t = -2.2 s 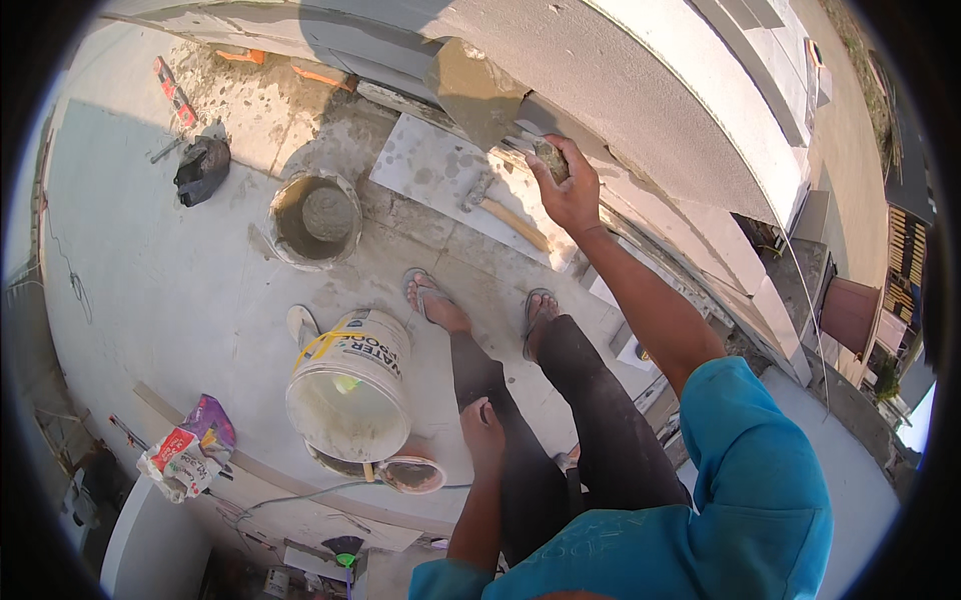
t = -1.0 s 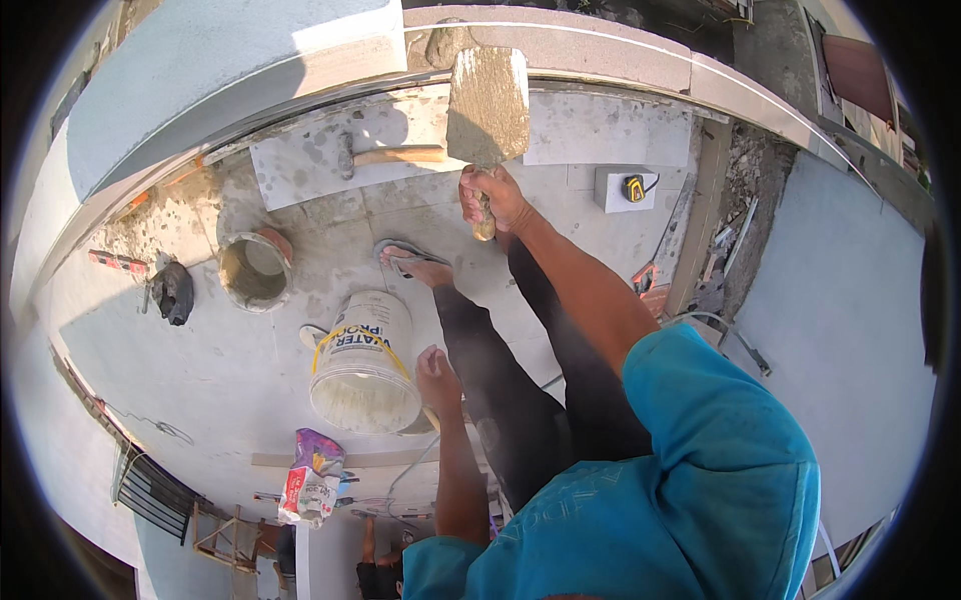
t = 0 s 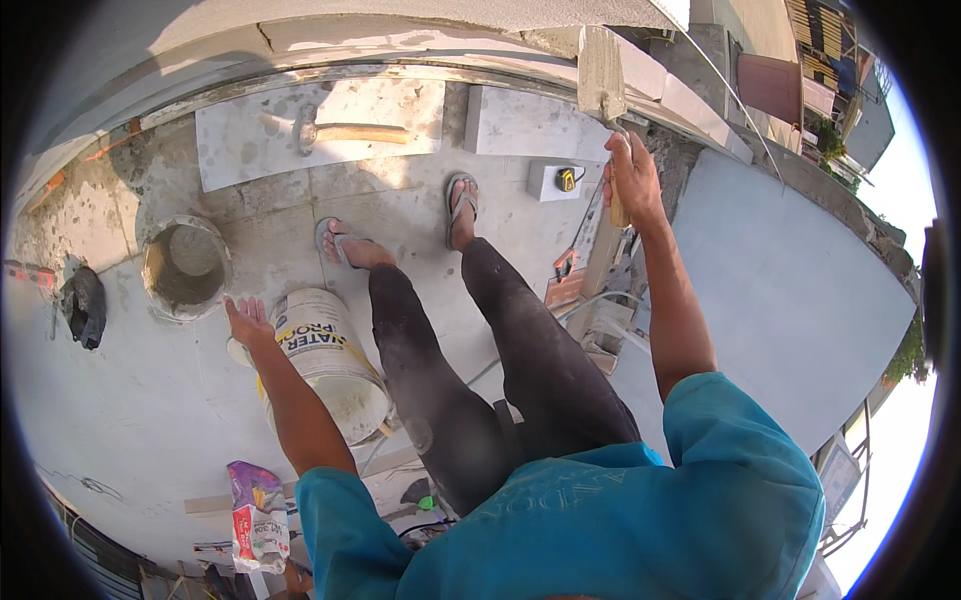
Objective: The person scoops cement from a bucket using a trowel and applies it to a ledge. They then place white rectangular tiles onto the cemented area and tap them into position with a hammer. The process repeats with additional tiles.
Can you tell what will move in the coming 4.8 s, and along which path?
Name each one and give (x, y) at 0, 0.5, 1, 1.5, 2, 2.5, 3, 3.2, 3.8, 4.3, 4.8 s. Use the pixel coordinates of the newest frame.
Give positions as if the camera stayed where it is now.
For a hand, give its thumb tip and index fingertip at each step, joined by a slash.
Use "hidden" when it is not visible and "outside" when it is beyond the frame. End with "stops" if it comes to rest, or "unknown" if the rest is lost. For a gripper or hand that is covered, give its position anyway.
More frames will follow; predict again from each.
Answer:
steel trowel with wooden handle: (605, 97) (565, 184) (318, 210) (537, 240) (621, 259) (672, 104) (599, 48) (653, 80) (609, 205) (693, 194) (658, 75)
cement-crusted orange bucket: (186, 265) (188, 254) (241, 271) (559, 283) (663, 240) (575, 223) (544, 253) (550, 244) (640, 218) (647, 222) (629, 250)
left hand: (226, 296)/(235, 302) (202, 287)/(210, 291) (265, 321)/(241, 315) (518, 340)/(494, 328) (635, 281)/(620, 258) (553, 282)/(530, 275) (528, 314)/(501, 306) (530, 306)/(502, 294) (619, 267)/(593, 240) (627, 265)/(611, 257) (610, 297)/(594, 291)
right hand: (613, 137)/(606, 147) (576, 230)/(580, 231) (402, 230)/(393, 203) (588, 285)/(578, 254) (653, 287)/(638, 269) (687, 153)/(673, 139) (623, 90)/(620, 65) (666, 122)/(668, 103) (633, 246)/(628, 228) (715, 212)/(697, 212) (671, 112)/(663, 88)

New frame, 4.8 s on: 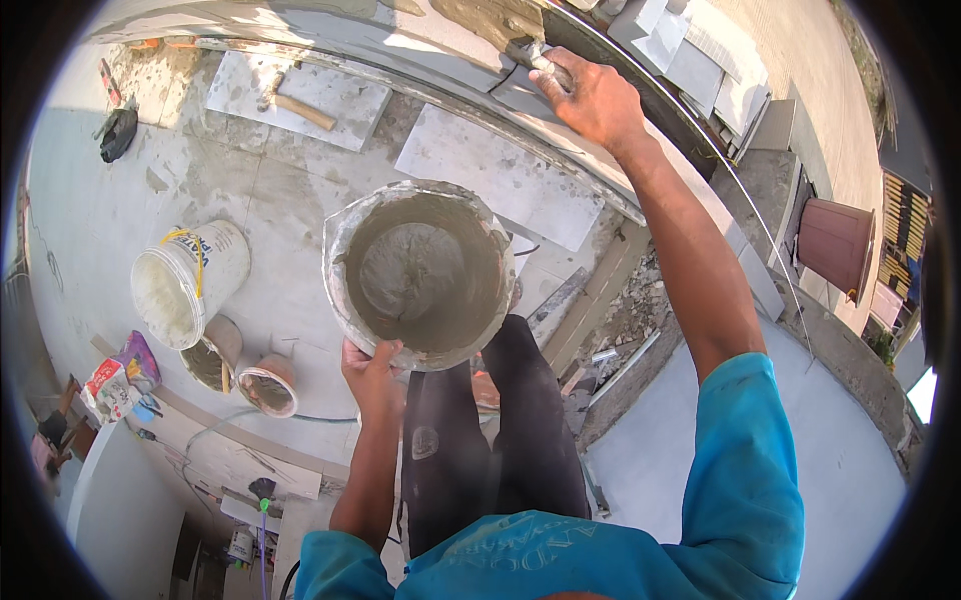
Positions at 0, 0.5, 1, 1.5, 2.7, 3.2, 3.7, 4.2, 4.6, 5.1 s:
steel trowel with wooden handle: (508, 27) outside (562, 65) (627, 146) (518, 237) (527, 269) (585, 101) (684, 173) (489, 242) (339, 239)
cement-crusted orange bucket: (420, 274) (381, 259) (414, 278) (452, 283) (502, 279) (503, 251) (475, 274) (517, 248) (515, 242) (291, 200)
left hand: (391, 340)/(374, 321) (365, 327)/(346, 308) (396, 346)/(375, 328) (432, 358)/(407, 341) (472, 328)/(455, 306) (457, 315)/(437, 289) (445, 337)/(425, 317) (485, 305)/(466, 281) (461, 303)/(444, 268) (247, 251)/(240, 240)
right hand: (536, 79)/(547, 60) outside (607, 84)/(609, 97) (665, 217)/(667, 201) (568, 318)/(573, 299) (614, 316)/(591, 335) (649, 164)/(655, 147) (703, 251)/(708, 237) (557, 318)/(562, 293) (329, 275)/(320, 294)

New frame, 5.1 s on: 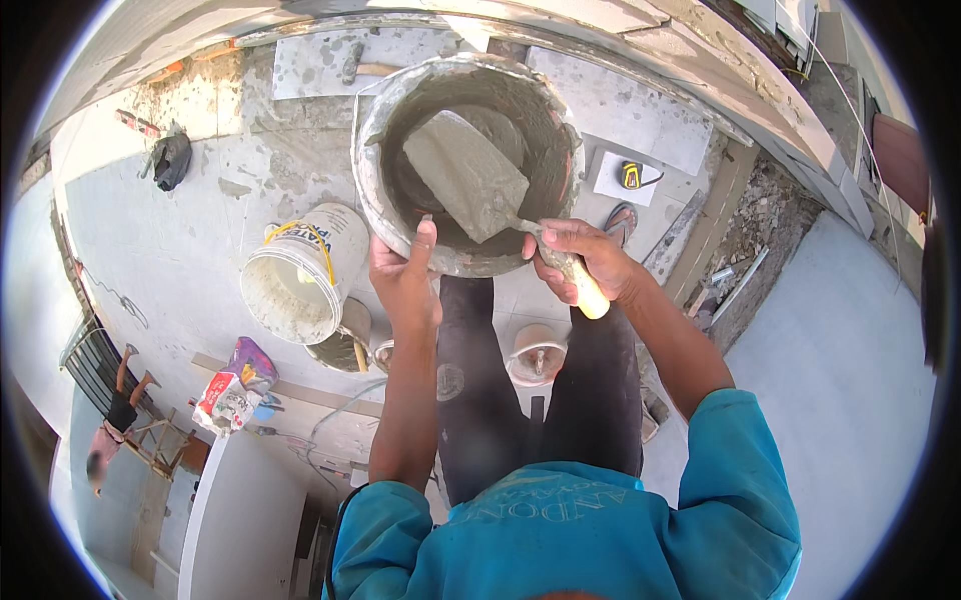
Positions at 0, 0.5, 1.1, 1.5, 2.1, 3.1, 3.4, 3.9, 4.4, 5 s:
steel trowel with wooden handle: (483, 195) outside (361, 37) (420, 173) (409, 28) outside (390, 30) (356, 169) stops
cement-crusted orange bucket: (468, 162) (335, 217) (334, 191) (370, 134) (342, 165) (339, 182) (338, 169) (340, 168) (356, 161) (356, 161)
left hand: (430, 226)/(412, 216) (318, 277)/(304, 267) (318, 245)/(304, 234) (342, 192)/(329, 187) (325, 222)/(310, 218) (322, 230)/(308, 226) (326, 215)/(315, 211) (347, 198)/(352, 196) (324, 184)/(333, 179) (373, 321)/(376, 324)
right hand: (548, 233)/(532, 253) outside (309, 96)/(339, 77) (441, 210)/(450, 191) (372, 94)/(367, 90) (296, 33)/(321, 15) (308, 89)/(333, 69) (352, 204)/(366, 186) (469, 139)/(482, 108) unknown

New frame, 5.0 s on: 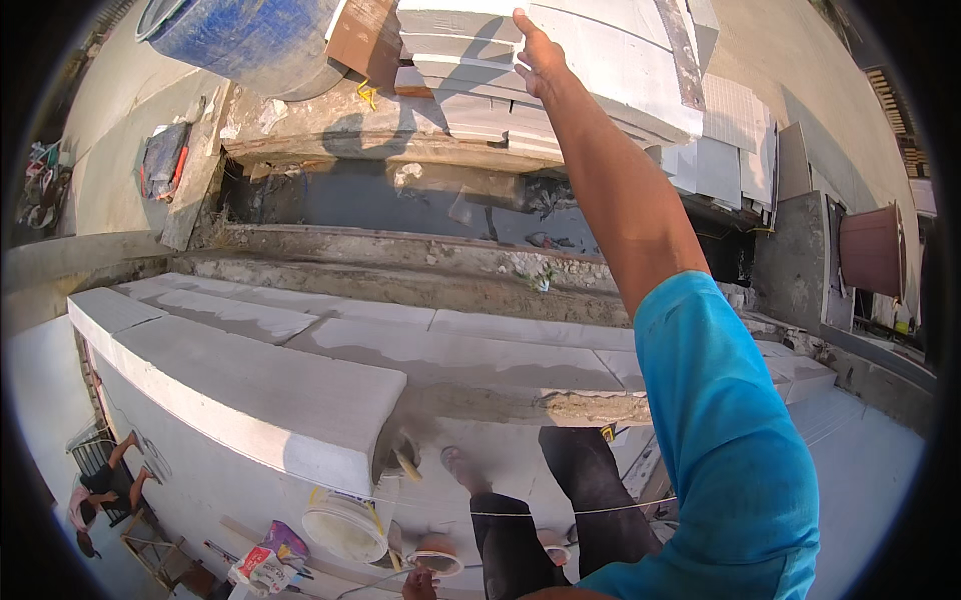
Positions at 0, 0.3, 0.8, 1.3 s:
white rectangular block: (459, 12) (444, 9) outside outside
left hand: (420, 563)/(420, 561) (430, 572)/(430, 569) (440, 581)/(439, 576) (454, 574)/(453, 566)
right hand: (506, 16)/(523, 42) (487, 2)/(506, 23) (574, 20)/(625, 31) (481, 13)/outside

